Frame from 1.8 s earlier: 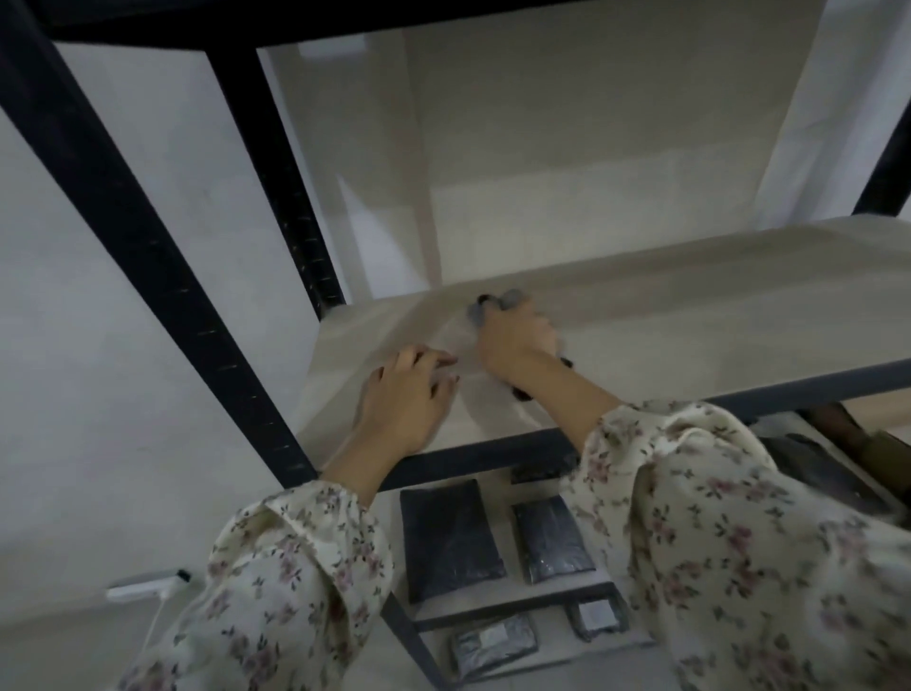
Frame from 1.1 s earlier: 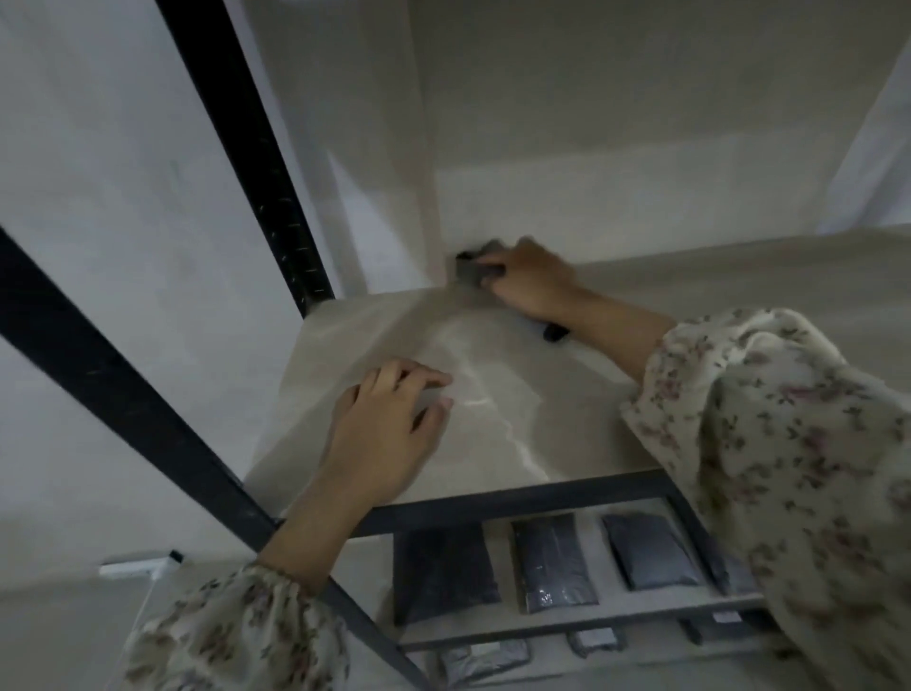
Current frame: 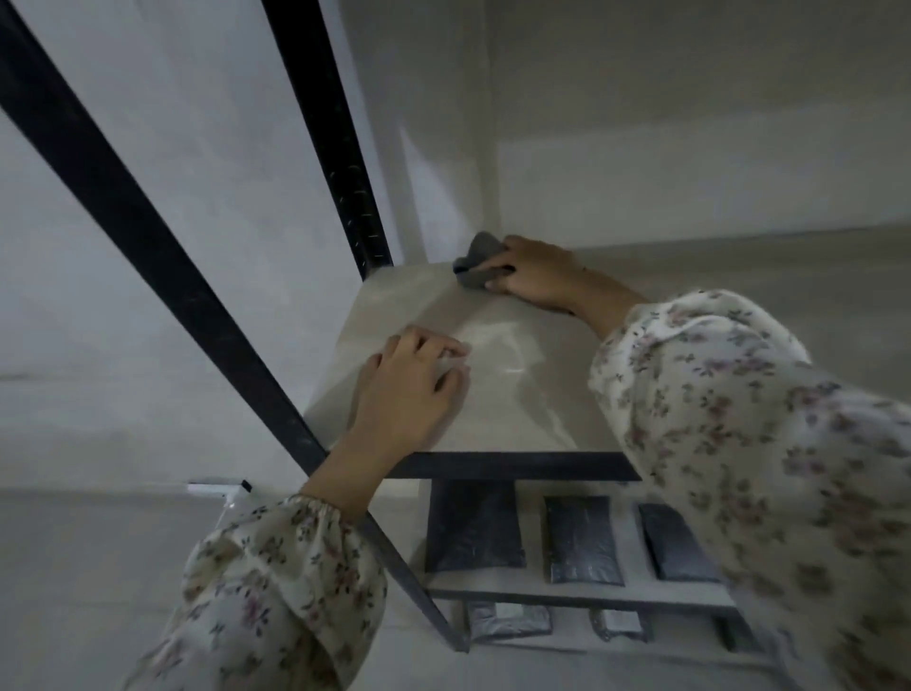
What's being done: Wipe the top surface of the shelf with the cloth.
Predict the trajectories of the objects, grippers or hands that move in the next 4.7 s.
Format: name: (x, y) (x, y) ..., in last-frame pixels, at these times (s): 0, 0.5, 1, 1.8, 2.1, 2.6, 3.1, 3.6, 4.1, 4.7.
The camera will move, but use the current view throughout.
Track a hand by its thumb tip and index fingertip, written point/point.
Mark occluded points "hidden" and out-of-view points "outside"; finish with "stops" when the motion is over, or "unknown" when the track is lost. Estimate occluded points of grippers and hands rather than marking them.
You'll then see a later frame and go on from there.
gray folded cloth: (481, 265) (494, 381) (503, 317) (487, 427) (526, 334) (563, 336) (441, 287) (447, 310) (461, 319) (398, 350)
left hand: (459, 362)/(461, 348) (447, 378)/(453, 365) (438, 386)/(453, 348) (439, 386)/(451, 351) (440, 386)/(454, 352) (435, 375)/(441, 344) (434, 361)/(433, 330) (433, 362)/(431, 332) (409, 454)/(441, 435) (183, 387)/(203, 399)
right hand: (484, 284)/(472, 274) (513, 414)/(479, 396) (508, 342)/(493, 325) (509, 461)/(479, 445) (529, 340)/(518, 324) (530, 305)/(527, 281) (441, 291)/(435, 285) (423, 307)/(411, 288) (433, 293)/(443, 296) (387, 320)/(386, 341)

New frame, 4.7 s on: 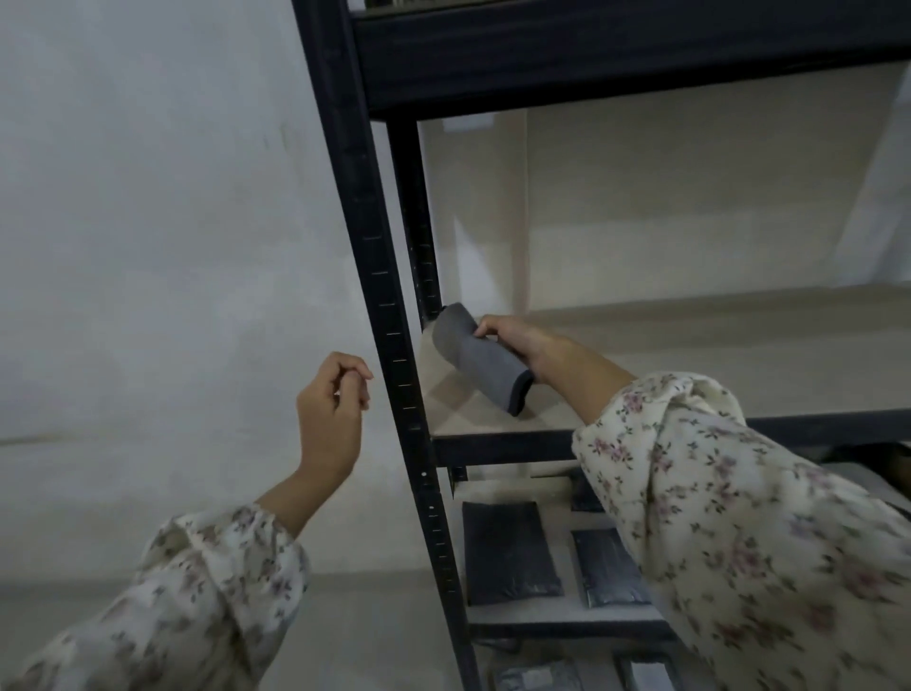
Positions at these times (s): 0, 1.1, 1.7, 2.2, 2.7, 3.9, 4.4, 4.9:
gray folded cloth: (483, 360) (423, 284) (457, 338) (464, 346) (453, 338) (496, 330) (486, 350) (465, 338)
left hand: (352, 373)/(374, 376) (427, 286)/(429, 292) (461, 343)/(457, 337) (465, 354)/(464, 347) (452, 343)/(449, 319) unknown
right hand: (474, 339)/(474, 353) (497, 336)/(501, 330) (502, 337)/(510, 345) (511, 339)/(514, 349) (506, 336)/(511, 345) (478, 321)/(472, 317) (469, 348)/(454, 338) (457, 340)/(441, 330)

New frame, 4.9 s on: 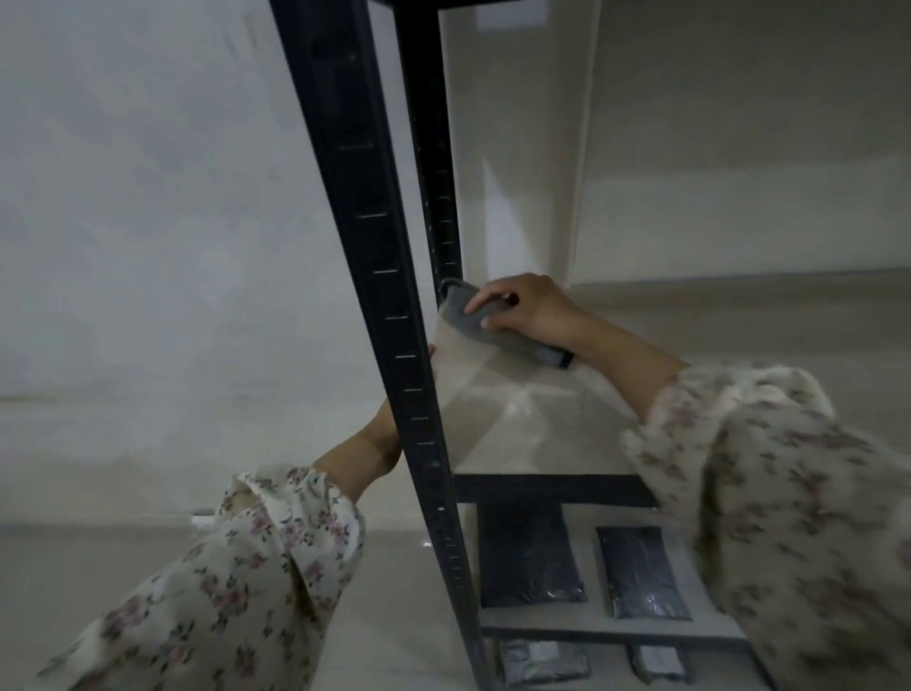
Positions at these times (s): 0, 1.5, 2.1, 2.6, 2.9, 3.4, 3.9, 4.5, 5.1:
gray folded cloth: (495, 329) (479, 410) (570, 420) (544, 416) (648, 466) (597, 489) (454, 352) (534, 509) (733, 387)
left hand: (434, 365)/(440, 346) (367, 381)/(399, 374) (370, 387)/(406, 363) (370, 391)/(410, 374) (367, 392)/(413, 373) (369, 394)/(411, 378) (370, 390)/(411, 374) (379, 429)/(389, 414) (596, 400)/(589, 387)
right hand: (484, 331)/(464, 318) (476, 430)/(461, 439) (562, 422)/(547, 419) (561, 434)/(552, 443) (629, 457)/(625, 465) (565, 476)/(557, 482) (462, 356)/(461, 368) (550, 517)/(550, 536) (740, 348)/(728, 365)

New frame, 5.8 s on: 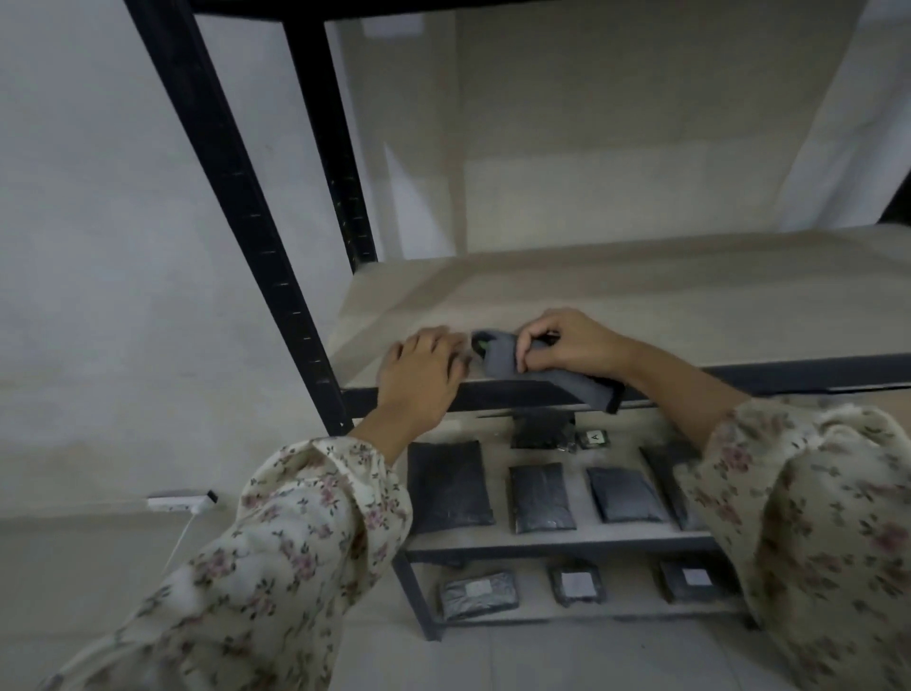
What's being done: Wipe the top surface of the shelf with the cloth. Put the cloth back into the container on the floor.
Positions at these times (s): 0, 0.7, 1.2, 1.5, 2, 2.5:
gray folded cloth: (537, 370) (807, 567) (879, 636) outside outside outside
left hand: (460, 354)/(460, 332) (756, 555)/(732, 540) (878, 603)/(815, 590) outside outside outside
right hand: (524, 365)/(519, 371) (851, 558)/(845, 511) outside/(891, 600) outside outside outside

